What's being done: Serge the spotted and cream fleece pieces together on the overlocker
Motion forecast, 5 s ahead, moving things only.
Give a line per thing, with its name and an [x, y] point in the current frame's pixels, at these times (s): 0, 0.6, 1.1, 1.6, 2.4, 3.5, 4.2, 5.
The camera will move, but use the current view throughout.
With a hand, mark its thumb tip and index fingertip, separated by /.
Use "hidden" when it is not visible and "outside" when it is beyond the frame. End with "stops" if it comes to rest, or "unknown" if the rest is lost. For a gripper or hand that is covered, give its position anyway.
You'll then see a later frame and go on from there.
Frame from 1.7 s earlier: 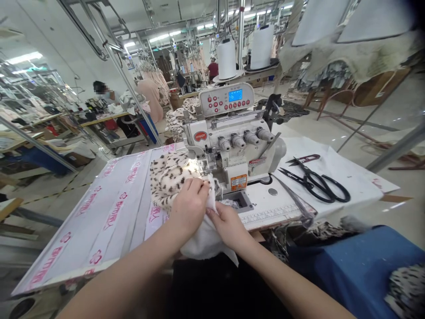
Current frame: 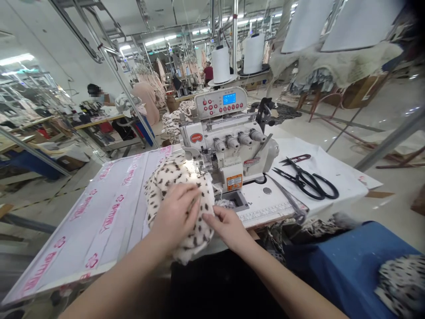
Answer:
spotted and cream fleece hood: [181, 193] [184, 206] [185, 214] [184, 214] [179, 214] [180, 213] [179, 209] [175, 211]
left hand: [200, 205]/[205, 199] [196, 192]/[201, 182] [187, 161]/[189, 158] [188, 167]/[191, 160] [170, 167]/[173, 169] [177, 161]/[181, 163] [180, 162]/[183, 165] [163, 166]/[164, 167]
right hand: [204, 215]/[208, 224] [204, 211]/[208, 222] [203, 212]/[201, 218] [203, 213]/[200, 214] stops

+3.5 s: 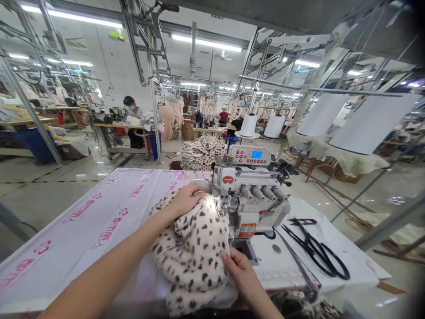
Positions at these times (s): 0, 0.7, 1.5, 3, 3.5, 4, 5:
spotted and cream fleece hood: [196, 248] [196, 243] [191, 244] [199, 228] [207, 226] [206, 222] [203, 216]
left hand: [203, 192]/[205, 195] [205, 194]/[205, 196] [189, 193]/[187, 193] [202, 285]/[211, 260] [218, 277]/[226, 259] [215, 237]/[225, 228] [226, 233]/[226, 235]
right hand: [221, 253]/[212, 251] [222, 251]/[211, 251] [222, 253]/[212, 253] [222, 262]/[215, 259] [232, 251]/[228, 265] [223, 246]/[221, 243] [224, 246]/[222, 251]

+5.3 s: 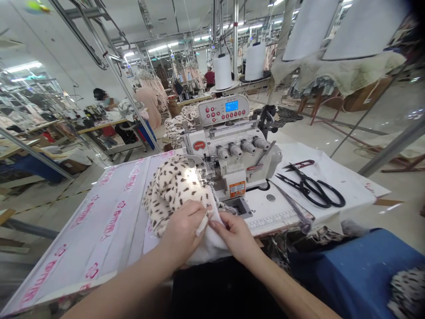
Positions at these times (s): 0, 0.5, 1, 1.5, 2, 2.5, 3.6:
spotted and cream fleece hood: [179, 195] [180, 198] [180, 232] [185, 238] [188, 243] [190, 241] [193, 242]
left hand: [209, 218]/[213, 218] [191, 222]/[200, 206] [176, 299]/[186, 283] [207, 303]/[223, 286] outside outside outside
right hand: [211, 221]/[211, 228] [207, 232]/[206, 233] [207, 290]/[203, 270] [218, 314]/[210, 300] outside outside outside

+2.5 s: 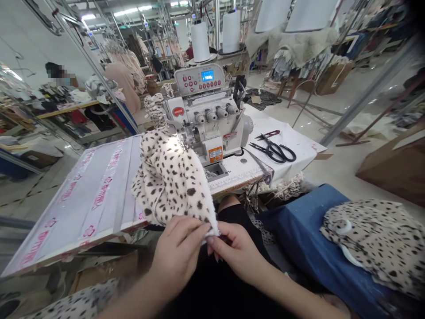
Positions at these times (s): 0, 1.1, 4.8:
spotted and cream fleece hood: [173, 182] [175, 182] [156, 145]
left hand: [199, 234]/[212, 226] [206, 242]/[216, 237] unknown
right hand: [206, 237]/[205, 247] [222, 222]/[218, 250] [199, 162]/[189, 166]

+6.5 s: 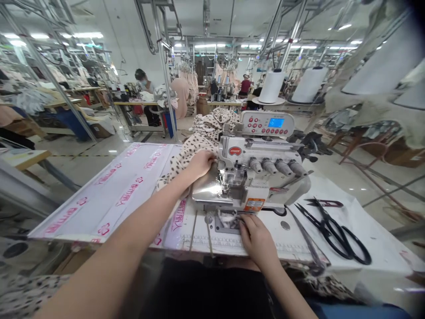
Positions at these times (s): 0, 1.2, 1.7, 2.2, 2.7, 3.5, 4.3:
spotted and cream fleece hood: [187, 158] [177, 194] [175, 194] [179, 216] [177, 213] [191, 217] [190, 216]
left hand: [213, 161]/[217, 163] [216, 245]/[219, 248] [194, 246]/[205, 245] [179, 204]/[182, 206] [163, 191]/[165, 194] [214, 168]/[201, 168] [220, 169]/[209, 169]
right hand: [242, 224]/[239, 217] [255, 233]/[251, 228] [204, 240]/[203, 246] [221, 251]/[215, 251] [225, 244]/[223, 246] [228, 237]/[226, 238] [228, 238]/[225, 238]

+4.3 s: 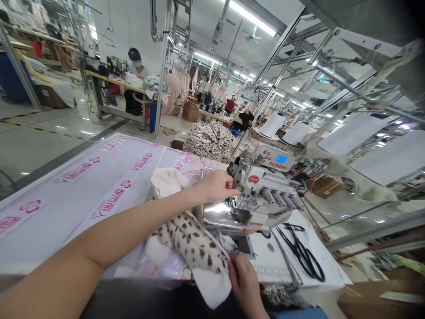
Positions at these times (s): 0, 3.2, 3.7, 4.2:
spotted and cream fleece hood: [188, 235] [203, 237] [222, 275] outside
right hand: [231, 262]/[227, 262] [291, 278]/[282, 265] unknown

